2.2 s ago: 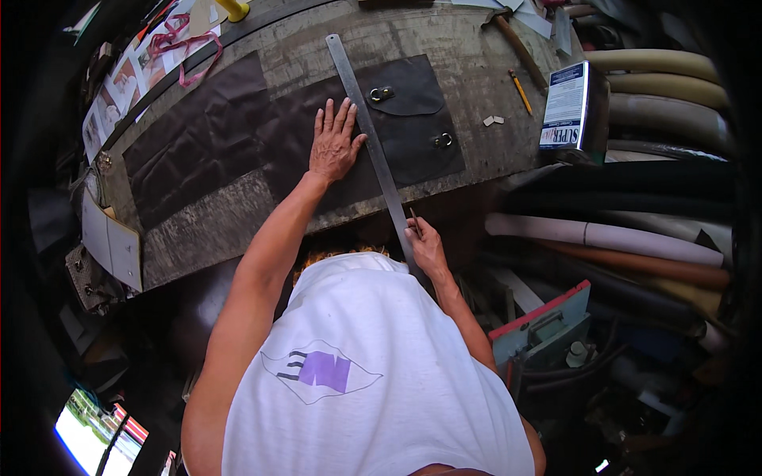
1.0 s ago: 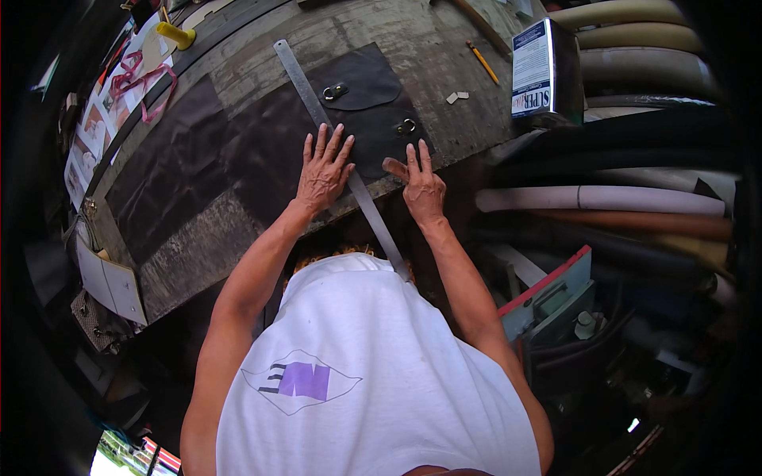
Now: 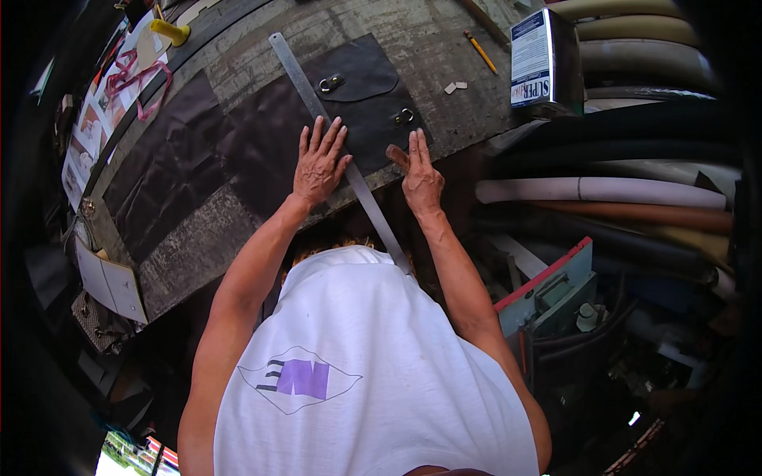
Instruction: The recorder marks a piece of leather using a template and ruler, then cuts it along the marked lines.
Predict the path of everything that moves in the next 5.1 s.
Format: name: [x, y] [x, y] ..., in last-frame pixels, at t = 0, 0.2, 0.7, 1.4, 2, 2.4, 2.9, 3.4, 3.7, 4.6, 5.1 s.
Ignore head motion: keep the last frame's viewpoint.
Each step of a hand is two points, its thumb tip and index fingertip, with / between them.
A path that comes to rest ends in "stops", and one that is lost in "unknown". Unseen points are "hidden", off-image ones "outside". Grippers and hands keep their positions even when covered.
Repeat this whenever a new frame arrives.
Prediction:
steel ruler: [341, 154] [341, 154] [335, 141] [335, 139] [336, 139] [334, 140] [342, 154] stops
wooden-handled leather knife: [399, 157] [398, 156] [381, 214] [366, 219] [367, 219] [374, 213] [399, 157] [400, 160] [401, 159] [391, 151] [395, 150]
right hand: [416, 167]/[416, 131] [415, 168]/[416, 131] [381, 214]/[387, 184] [375, 221]/[376, 188] [377, 224]/[377, 187] [385, 216]/[384, 184] [418, 166]/[414, 142] [417, 170]/[414, 143] [417, 169]/[415, 141] [410, 161]/[408, 131] [411, 161]/[407, 131]

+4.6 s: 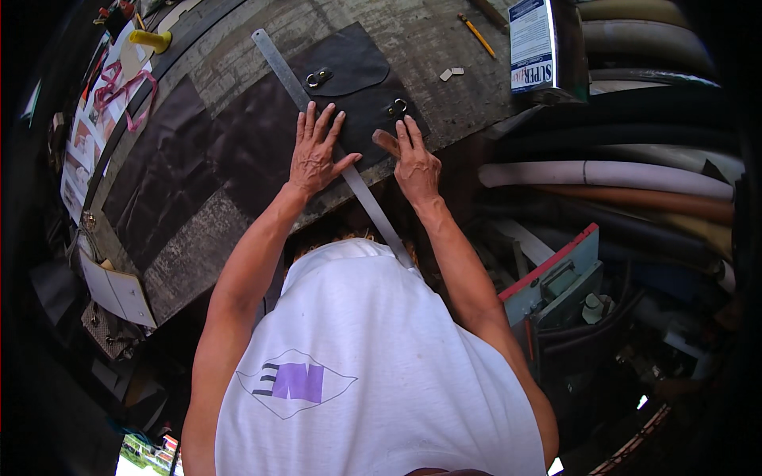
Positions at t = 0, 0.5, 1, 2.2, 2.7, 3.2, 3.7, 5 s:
steel ruler: [339, 152] [335, 151] [336, 147] [333, 139] [333, 137] [334, 145] [333, 142] [332, 131]
wooden-handled leather knife: [387, 143] [391, 142] [349, 158] [345, 131] [346, 133] [343, 137] [351, 138] [367, 200]
left hand: [358, 155]/[345, 112] [357, 158]/[334, 105] [321, 142]/[329, 104] [331, 144]/[306, 107] [336, 147]/[306, 107] stops
right hand: [407, 152]/[403, 122] [408, 153]/[402, 122] [370, 159]/[354, 138] [359, 145]/[339, 118] [358, 151]/[338, 120] [356, 159]/[331, 128] [363, 149]/[355, 117] [366, 202]/[368, 175]

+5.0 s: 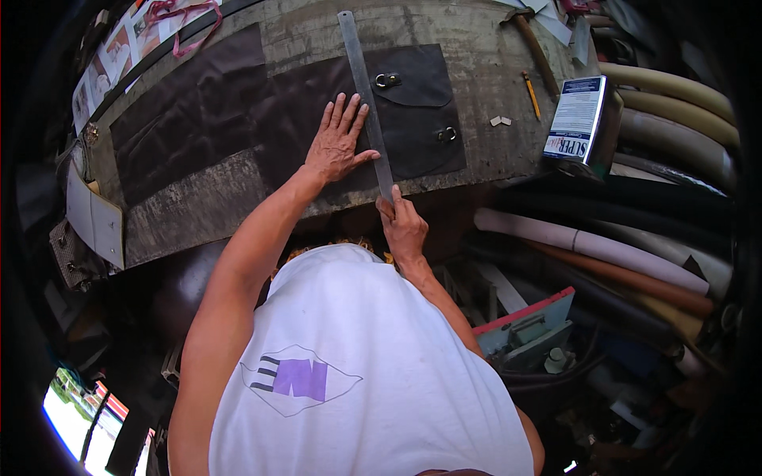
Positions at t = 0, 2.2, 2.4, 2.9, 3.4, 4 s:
wooden-handled leather knife: [386, 208] [397, 58] [393, 57] [389, 59] [384, 57] [388, 64]
right hand: [383, 210]/[395, 186] [387, 51]/[383, 49] [383, 50]/[382, 47] [378, 53]/[379, 51] [375, 54]/[377, 51] [380, 62]/[380, 62]

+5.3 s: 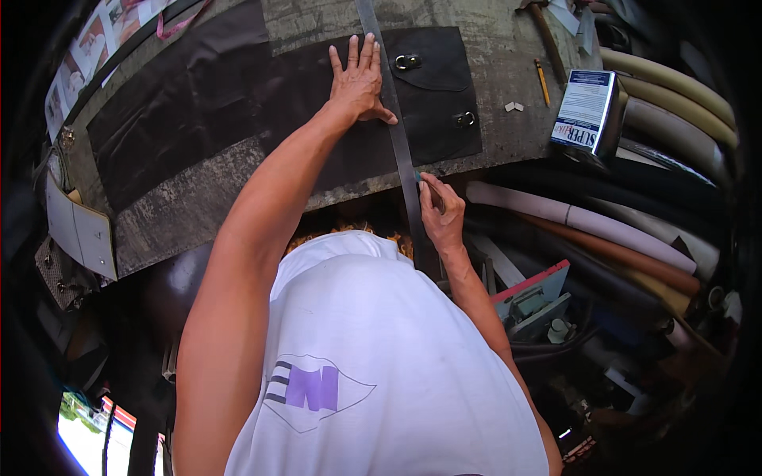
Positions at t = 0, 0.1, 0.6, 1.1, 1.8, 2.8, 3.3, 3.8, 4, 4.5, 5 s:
steel ruler: [394, 119] [394, 121] [389, 100] [448, 42] [363, 1] stops
wooden-handled leather knife: [431, 193] [433, 190] [406, 213] [499, 159] [475, 33] [392, 76] stops
notched dark brown fabric piece: [292, 105] [292, 105] [292, 118] [295, 115] [233, 147] [195, 170] [146, 190] [136, 194] [118, 194] [33, 139] hidden
left hand: [391, 122]/[376, 44] [391, 124]/[376, 49] [292, 133]/[255, 127] [267, 140]/[259, 135] [222, 183]/[206, 178] [184, 207]/[177, 205] [140, 198]/[137, 196] [128, 206]/[128, 207] [106, 193]/[108, 188] unknown
right hand: [426, 186]/[426, 176] [433, 189]/[433, 179] [400, 214]/[419, 190] [489, 158]/[500, 134] [464, 36]/[461, 19] [320, 119]/[318, 92] [304, 106]/[330, 79] [211, 180]/[199, 159] [224, 175]/[215, 155] [243, 186]/[237, 162] [247, 195]/[244, 167]

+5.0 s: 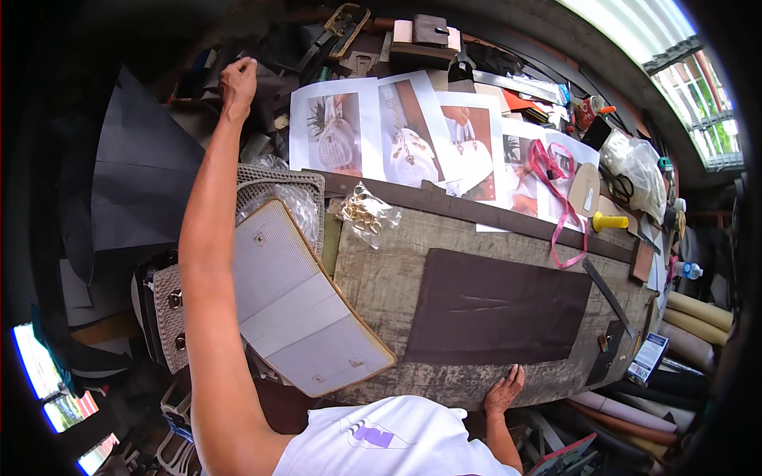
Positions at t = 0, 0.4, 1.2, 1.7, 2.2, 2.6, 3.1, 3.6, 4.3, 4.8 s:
steel ruler: [612, 297] [612, 297] [612, 297] [612, 297] [608, 295] [602, 297] [623, 298] [587, 336] [562, 325] [587, 325]
notched dark brown fabric piece: [264, 86] [237, 69] [246, 84] [246, 84] hidden hidden hidden hidden hidden hidden
pink measuring tape: [557, 193] [557, 193] [557, 193] [557, 193] [557, 193] [545, 195] [546, 173] stops
left hand: [253, 58]/[250, 57] [256, 92]/[263, 92] [379, 197]/[378, 171] [446, 305]/[442, 274] [508, 299]/[507, 280] [536, 258]/[538, 251] [555, 181]/[553, 154] [532, 335]/[539, 311] [537, 347]/[547, 327] [487, 300]/[484, 276]
right hand: [503, 379]/[517, 364] [504, 380]/[519, 366] [497, 376]/[513, 363] [525, 371]/[536, 361] [609, 313]/[615, 303] [608, 311]/[614, 302] [633, 316]/[634, 314] [573, 370]/[582, 360] [555, 353]/[568, 342] [513, 334]/[527, 316]

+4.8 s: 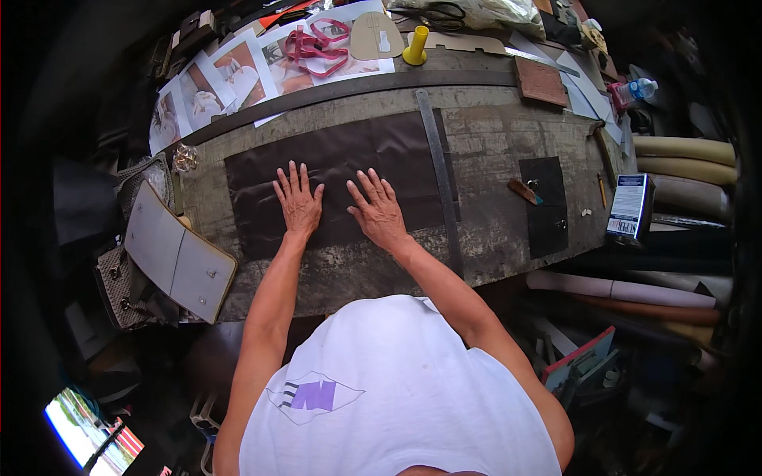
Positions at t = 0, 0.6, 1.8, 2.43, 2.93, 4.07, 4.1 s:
rectangular dark brown fabric sheet: [342, 181] [335, 188] [342, 187] [342, 193] [346, 196] [349, 187] [349, 187]
right hand: [356, 209]/[355, 183] [407, 175]/[417, 152] [492, 292]/[504, 273] [434, 200]/[445, 175] [393, 189]/[395, 160] [449, 156]/[461, 134] [450, 157]/[462, 136]

